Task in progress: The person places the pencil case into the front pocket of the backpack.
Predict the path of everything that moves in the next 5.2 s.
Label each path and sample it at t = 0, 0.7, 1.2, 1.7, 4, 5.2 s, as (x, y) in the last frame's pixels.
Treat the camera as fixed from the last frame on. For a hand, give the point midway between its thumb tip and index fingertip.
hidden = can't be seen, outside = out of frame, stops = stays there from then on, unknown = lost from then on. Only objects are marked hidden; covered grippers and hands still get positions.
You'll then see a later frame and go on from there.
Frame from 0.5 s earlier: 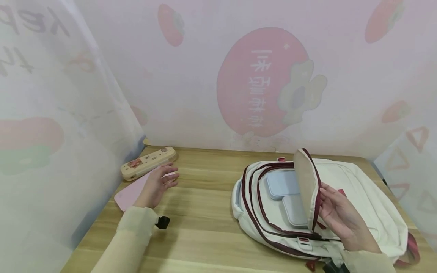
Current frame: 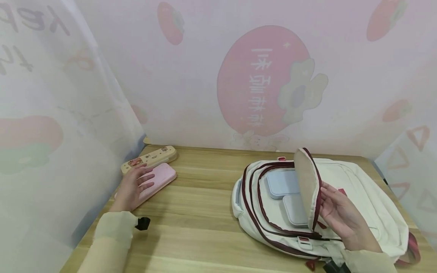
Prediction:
pink pencil case: (150, 184) (150, 184) (150, 184) (146, 186) (152, 184) (165, 184)
left hand: (140, 164) (109, 178) (106, 191) (114, 191) (120, 191) (134, 187)

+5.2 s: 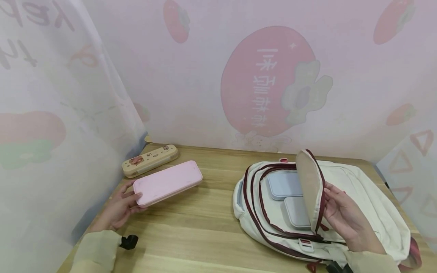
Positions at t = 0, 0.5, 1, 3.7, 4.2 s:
pink pencil case: (168, 183) (176, 185) (183, 187) (243, 191) (255, 196)
left hand: (135, 185) (142, 186) (149, 185) (207, 182) (217, 185)

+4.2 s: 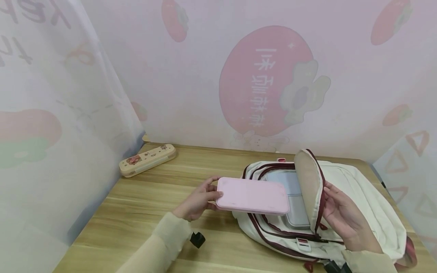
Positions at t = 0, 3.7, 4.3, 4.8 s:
pink pencil case: (253, 196) (291, 205) (294, 205) (295, 205)
left hand: (215, 185) (274, 197) (281, 198) (279, 197)
right hand: (313, 183) (304, 181) stops

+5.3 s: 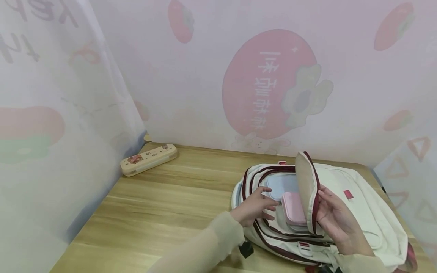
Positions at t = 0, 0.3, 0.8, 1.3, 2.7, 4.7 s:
left hand: (266, 194) (250, 186) (229, 181) (208, 174) (129, 161) (121, 168)

